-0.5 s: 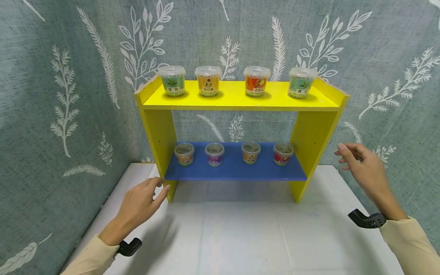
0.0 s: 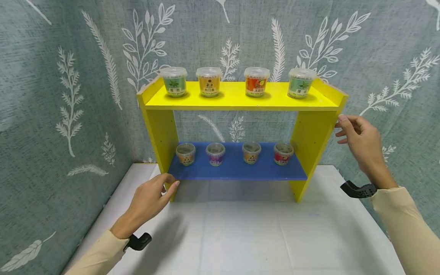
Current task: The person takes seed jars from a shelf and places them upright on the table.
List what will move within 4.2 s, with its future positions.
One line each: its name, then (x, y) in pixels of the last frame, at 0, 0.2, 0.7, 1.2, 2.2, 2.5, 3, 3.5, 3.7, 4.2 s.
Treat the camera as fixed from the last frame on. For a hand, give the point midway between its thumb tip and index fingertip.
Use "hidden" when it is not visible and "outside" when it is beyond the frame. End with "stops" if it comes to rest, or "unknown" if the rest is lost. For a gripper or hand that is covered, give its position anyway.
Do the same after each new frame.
left hand: (172, 183) (175, 181) (181, 178) (188, 171) (179, 130) (172, 110) (159, 82) (159, 68) (162, 69) (166, 69)
right hand: (330, 119) (330, 114) (327, 107) stops

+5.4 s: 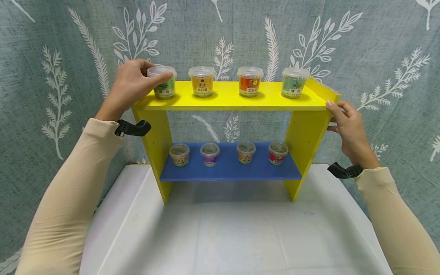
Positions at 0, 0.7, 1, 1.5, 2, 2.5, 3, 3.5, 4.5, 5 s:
green-label seed jar: (163, 82) (164, 83) (167, 87) (166, 94) (165, 104) (166, 124) (168, 142) (173, 157) (179, 180) (181, 192)
left hand: (158, 72) (159, 74) (162, 78) (160, 86) (159, 96) (161, 118) (163, 136) (169, 153) (174, 176) (177, 188)

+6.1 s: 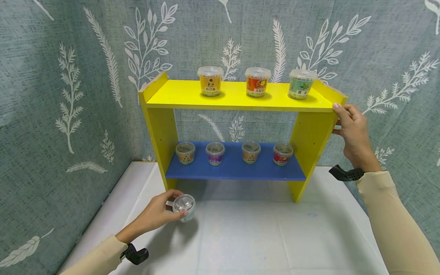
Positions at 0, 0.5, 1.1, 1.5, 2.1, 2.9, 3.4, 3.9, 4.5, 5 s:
green-label seed jar: (184, 207) (184, 210) (183, 213) (183, 215) (183, 218) stops
left hand: (182, 203) (181, 206) (180, 209) (180, 211) (181, 213) (179, 209) (175, 188) (173, 165) (180, 142) (187, 120)

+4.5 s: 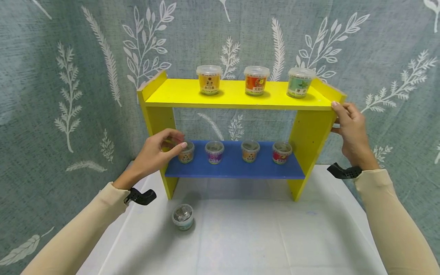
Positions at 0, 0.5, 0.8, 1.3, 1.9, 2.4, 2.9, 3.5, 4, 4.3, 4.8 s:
left hand: (180, 141) (185, 119) (190, 105) (193, 83) (195, 65) (202, 67) (203, 67) (203, 70) (203, 71) (203, 70) (208, 77)

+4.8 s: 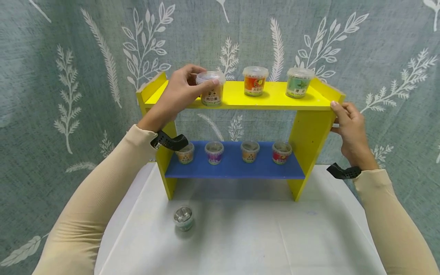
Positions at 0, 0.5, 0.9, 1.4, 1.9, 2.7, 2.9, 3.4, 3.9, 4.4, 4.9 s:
yellow-label seed jar: (211, 89) (215, 96) (215, 110) (216, 134) (216, 145) (216, 160) (217, 166) (217, 177) (216, 189) (215, 196) (215, 206)
left hand: (207, 78) (210, 86) (211, 101) (212, 125) (212, 137) (211, 155) (213, 162) (213, 173) (212, 185) (211, 193) (210, 202)

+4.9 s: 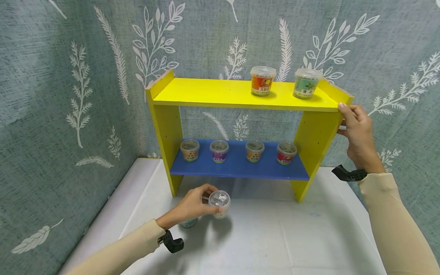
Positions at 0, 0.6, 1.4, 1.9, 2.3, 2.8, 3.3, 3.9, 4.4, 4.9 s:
yellow-label seed jar: (219, 203) (219, 210) (218, 218) stops
left hand: (214, 200) (215, 207) (214, 215) (214, 214) (215, 207) (218, 188) (221, 155) (230, 118) (236, 94) (243, 79)

